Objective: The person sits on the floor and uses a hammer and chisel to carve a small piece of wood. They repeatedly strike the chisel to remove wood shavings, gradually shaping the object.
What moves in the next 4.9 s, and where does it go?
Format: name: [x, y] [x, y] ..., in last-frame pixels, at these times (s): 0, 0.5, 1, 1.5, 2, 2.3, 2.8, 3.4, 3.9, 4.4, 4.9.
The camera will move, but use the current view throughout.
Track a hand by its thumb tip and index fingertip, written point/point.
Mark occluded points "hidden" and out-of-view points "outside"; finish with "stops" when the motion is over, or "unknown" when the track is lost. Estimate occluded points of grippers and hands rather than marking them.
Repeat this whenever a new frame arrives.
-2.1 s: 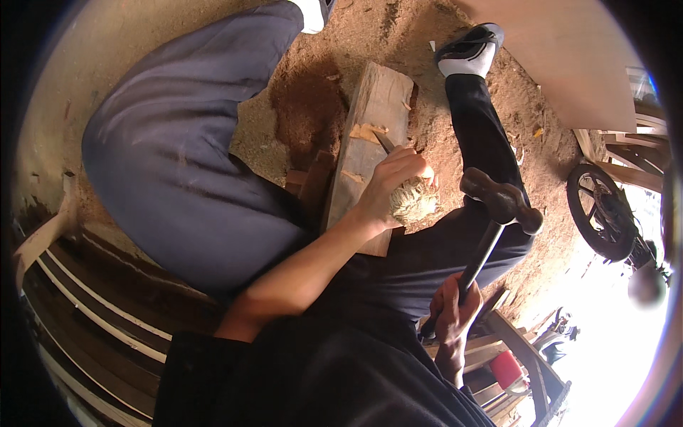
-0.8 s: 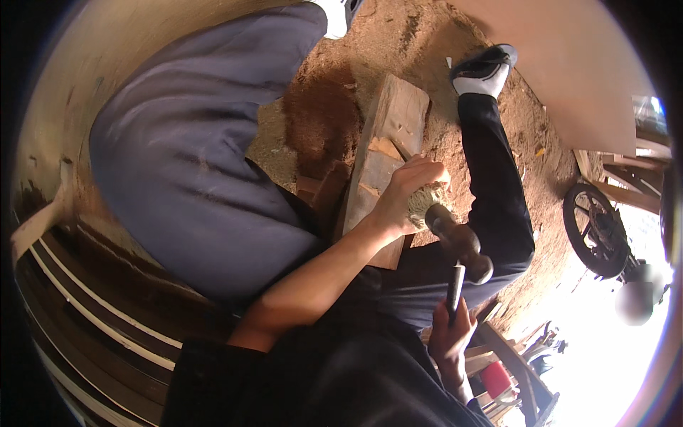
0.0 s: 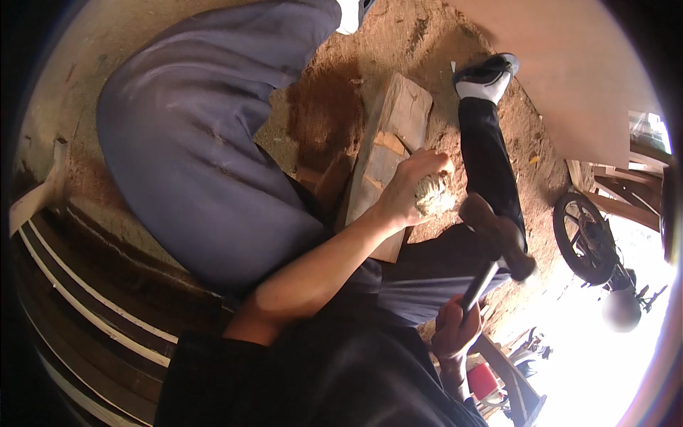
ball-peen hammer: [488, 272] [472, 251] [495, 306] [487, 258] [491, 248] [484, 245] [479, 239] [474, 237] [490, 309] [453, 271] [464, 275]
chisel with frayed wooden handle: [430, 189] [429, 191] [433, 187] [430, 184] [428, 189] [420, 196] [418, 198] [421, 202] [422, 202] [416, 194] [426, 196]
left hand: [452, 194]/[444, 180] [452, 186]/[445, 180] [451, 187]/[446, 177] [449, 184]/[445, 173] [450, 194]/[441, 178] [446, 203]/[438, 186] [446, 201]/[435, 189] [448, 210]/[437, 192] [448, 190]/[437, 190] [444, 187]/[432, 188] [454, 196]/[442, 183]
right hand: [446, 306]/[446, 307] [450, 291]/[445, 298] [454, 300]/[448, 300] [445, 294]/[444, 299] [458, 285]/[442, 293] [454, 285]/[434, 293] [451, 280]/[431, 290] [449, 279]/[429, 289] [434, 315]/[438, 306] [435, 301]/[435, 302] [432, 300]/[429, 300]

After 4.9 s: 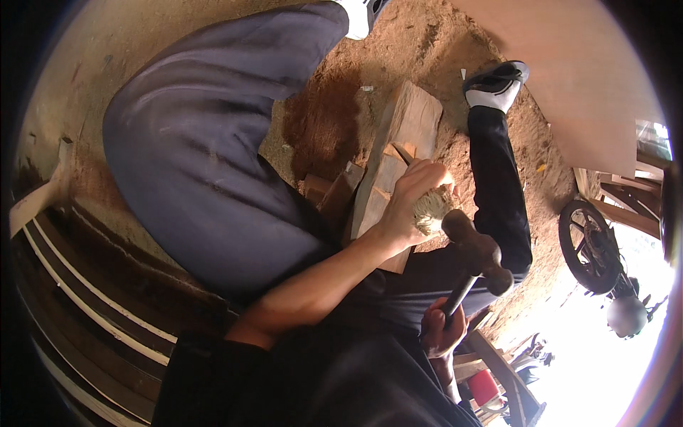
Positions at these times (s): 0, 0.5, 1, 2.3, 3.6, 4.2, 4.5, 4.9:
ball-peen hammer: [467, 283] [478, 253] [459, 225] [445, 219] [362, 288] [368, 263] [351, 286] [346, 312]
chisel with frayed wooden handle: [430, 205] [390, 159] [382, 136] [361, 201] [366, 192] [363, 179] [357, 183] [354, 181]
left hand: [457, 204]/[446, 193] [435, 159]/[418, 134] [413, 145]/[410, 136] [393, 182]/[385, 189] [396, 173]/[387, 183] [393, 162]/[379, 170] [389, 165]/[376, 174] [390, 158]/[377, 168]
right hand: [435, 308]/[432, 307] [451, 287]/[438, 289] [440, 271]/[427, 275] [429, 264]/[421, 270] [400, 330]/[420, 316] [403, 325]/[420, 319] [401, 325]/[419, 319] [408, 314]/[421, 310]

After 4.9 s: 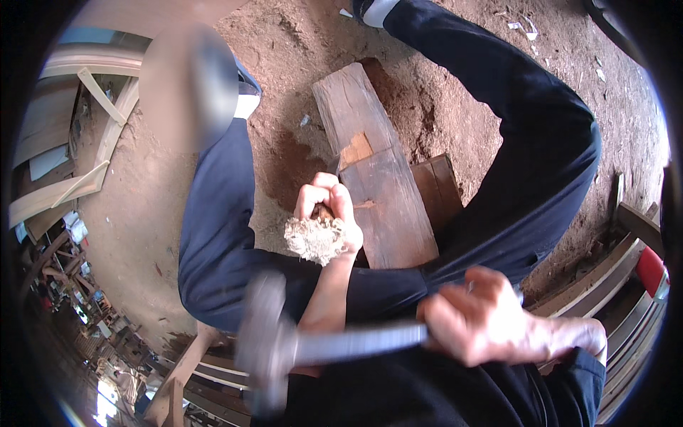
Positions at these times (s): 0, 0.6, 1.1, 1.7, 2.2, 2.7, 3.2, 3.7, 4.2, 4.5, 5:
ball-peen hammer: [331, 347] [339, 279] [342, 371] [362, 274] [344, 329] [371, 304] [340, 292] [344, 292] [399, 252] [498, 210] [518, 195]
chisel with frayed wooden handle: [319, 228] [327, 223] [320, 230] [323, 212] [305, 228] [308, 239] [309, 221] [304, 208] [334, 200] [439, 183] [461, 176]
left hand: [336, 179]/[330, 200] [344, 181]/[338, 200] [340, 183]/[331, 201] [339, 174]/[334, 191] [322, 183]/[314, 202] [325, 200]/[325, 216] [335, 183]/[327, 201] [330, 171]/[321, 187] [364, 155]/[350, 162] [464, 160]/[458, 152] [488, 167]/[460, 151]
right hand: [425, 316]/[439, 307] [424, 305]/[439, 299] [442, 323]/[453, 318] [438, 313]/[454, 301] [430, 334]/[438, 315] [431, 326]/[439, 312] [418, 326]/[412, 300] [416, 330]/[402, 297] [442, 316]/[441, 285] [488, 289]/[492, 271] [502, 277]/[508, 253]

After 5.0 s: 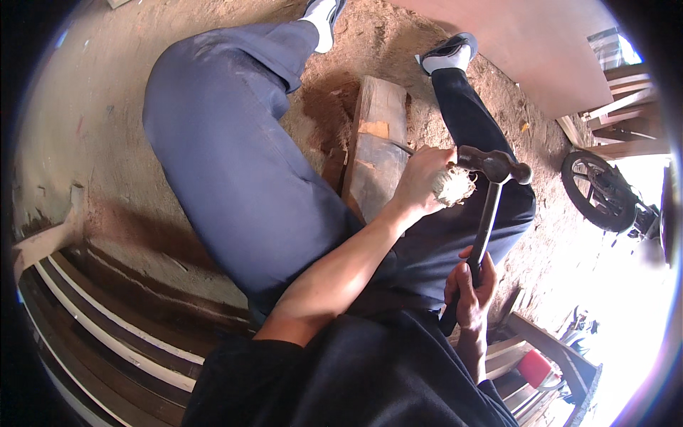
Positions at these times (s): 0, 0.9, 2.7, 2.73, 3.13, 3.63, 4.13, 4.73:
ball-peen hammer: [491, 203] [488, 197] [538, 239] [532, 231] [543, 233] [540, 230] [508, 196] [562, 200]
chisel with frayed wooden handle: [449, 184] [434, 166] [450, 166] [449, 165] [444, 156] [447, 161] [445, 154] [451, 143]
left hand: [470, 186]/[459, 166] [450, 171]/[443, 154] [462, 161]/[463, 155] [458, 155]/[461, 151] [469, 167]/[456, 150] [462, 167]/[456, 148] [467, 161]/[456, 146] [469, 156]/[457, 138]
right hand: [464, 260]/[460, 255] [461, 258]/[460, 251] [499, 273]/[495, 271] [496, 272]/[493, 270] [503, 268]/[496, 278] [500, 272]/[495, 274] [499, 255]/[495, 257] [521, 249]/[513, 258]

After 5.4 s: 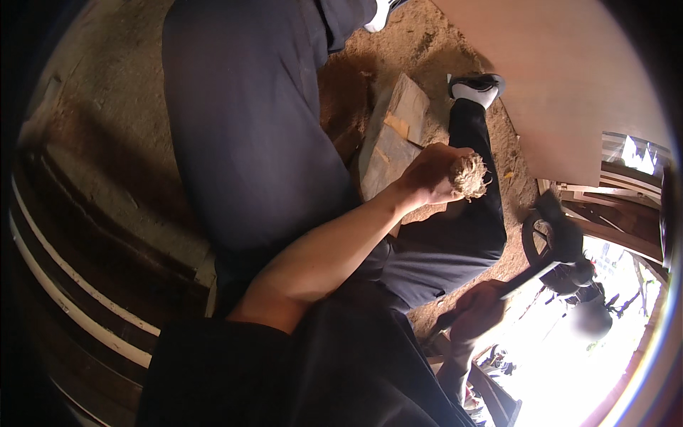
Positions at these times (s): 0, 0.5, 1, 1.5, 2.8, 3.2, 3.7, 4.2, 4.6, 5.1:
ball-peen hammer: [534, 272] [501, 240] [501, 243] [489, 226] [488, 229] [493, 232] [528, 269] [478, 226] [487, 227] [528, 286]
left hand: [477, 191]/[469, 172] [472, 188]/[468, 173] [473, 188]/[468, 172] [479, 191]/[470, 167] [473, 179]/[472, 172] [472, 181]/[472, 175] [470, 181]/[472, 176] [468, 184]/[468, 177] [467, 180]/[467, 171] [469, 179]/[473, 170]
right hand: [483, 280]/[472, 288] [472, 278]/[468, 281] [470, 271]/[466, 275] [459, 266]/[453, 272] [467, 276]/[463, 277] [474, 275]/[467, 279] [478, 284]/[471, 285] [457, 270]/[453, 276] [463, 273]/[459, 277] [483, 279]/[474, 282]

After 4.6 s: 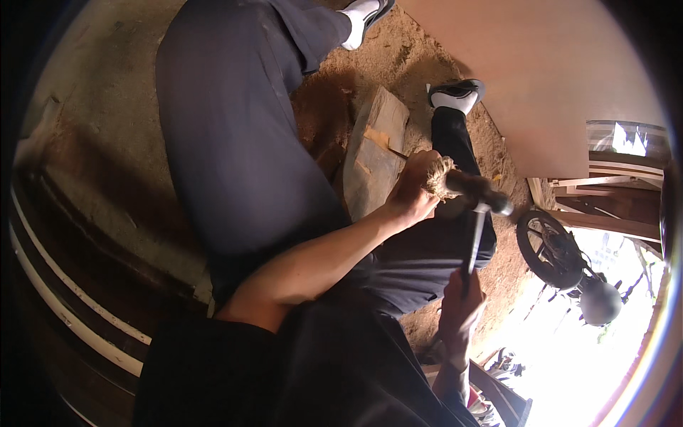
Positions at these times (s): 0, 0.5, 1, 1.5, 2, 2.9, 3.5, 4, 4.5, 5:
ball-peen hammer: [476, 227] [523, 282] [483, 223] [527, 261] [468, 234] [472, 219] [465, 220] [461, 225] [435, 274] [462, 295]
chisel with frayed wooden handle: [438, 176] [442, 172] [441, 179] [444, 174] [436, 183] [425, 199] [408, 201] [401, 201] [404, 195] [412, 195]
left hand: [452, 183]/[451, 175] [454, 182]/[457, 173] [453, 182]/[452, 173] [455, 183]/[453, 176] [455, 189]/[451, 180] [442, 205]/[436, 194] [429, 198]/[427, 191] [420, 196]/[422, 187] [428, 198]/[422, 188] [434, 198]/[425, 190]
right hand: [455, 275]/[452, 279] [475, 280]/[467, 283] [462, 268]/[457, 275] [475, 281]/[468, 282] [451, 279]/[448, 283] [438, 250]/[442, 247] [435, 249]/[437, 248] [432, 257]/[437, 244] [419, 292]/[437, 280] [435, 303]/[437, 297]

